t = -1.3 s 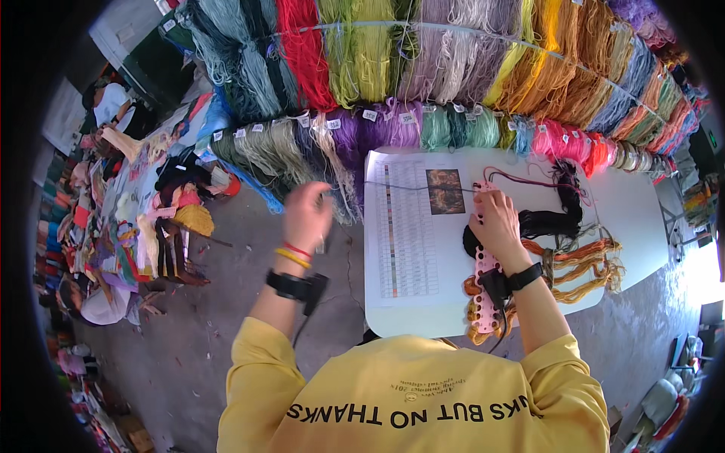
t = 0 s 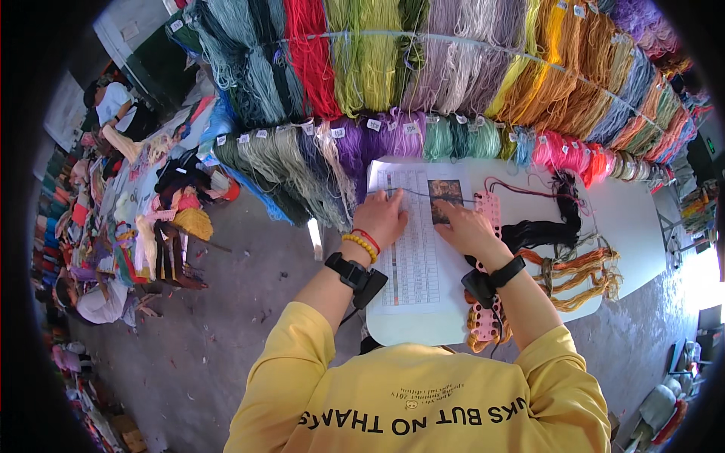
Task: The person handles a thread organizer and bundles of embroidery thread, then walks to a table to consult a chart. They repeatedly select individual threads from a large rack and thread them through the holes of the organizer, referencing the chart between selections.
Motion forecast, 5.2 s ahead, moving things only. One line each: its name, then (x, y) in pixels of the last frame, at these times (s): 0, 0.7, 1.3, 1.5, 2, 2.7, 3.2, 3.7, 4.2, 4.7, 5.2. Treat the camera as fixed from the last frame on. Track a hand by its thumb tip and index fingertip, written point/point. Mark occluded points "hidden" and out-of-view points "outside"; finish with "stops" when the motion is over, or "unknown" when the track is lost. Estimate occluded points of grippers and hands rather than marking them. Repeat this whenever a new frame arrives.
left hand: (402, 214)/(399, 190) (400, 222)/(396, 201) (400, 217)/(396, 205) (401, 218)/(397, 205) (401, 219)/(397, 206) (403, 220)/(397, 205) (397, 222)/(392, 204) (397, 223)/(393, 208) (399, 223)/(395, 209) (400, 222)/(395, 209) (396, 230)/(391, 209)
right hand: (442, 227)/(441, 204) outside unknown

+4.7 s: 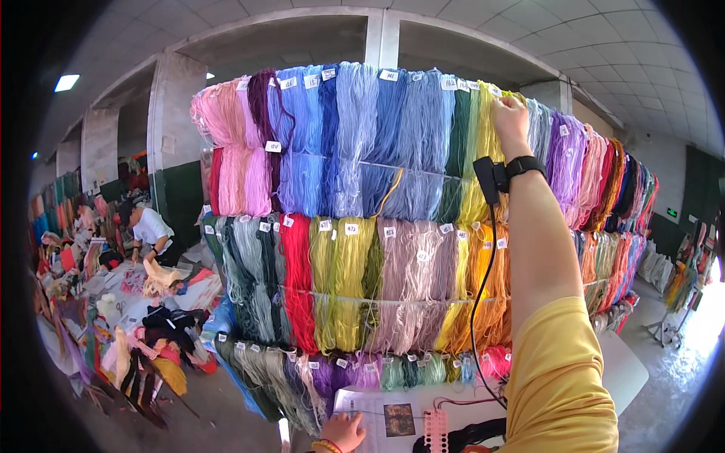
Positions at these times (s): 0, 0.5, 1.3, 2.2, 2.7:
pink thread organizer: (436, 443) (436, 443) (436, 443) outside outside
blue-gray thread strand: (387, 416) (383, 415) (376, 415) stops
left hand: (362, 428)/(359, 418) (358, 434)/(355, 418) (424, 422)/(425, 425) (428, 423)/(430, 424) (418, 412)/(424, 414)
right hand: (495, 101)/(495, 104) (452, 239)/(452, 245) (468, 414)/(467, 411) (436, 422)/(438, 422) (433, 425)/(435, 424)

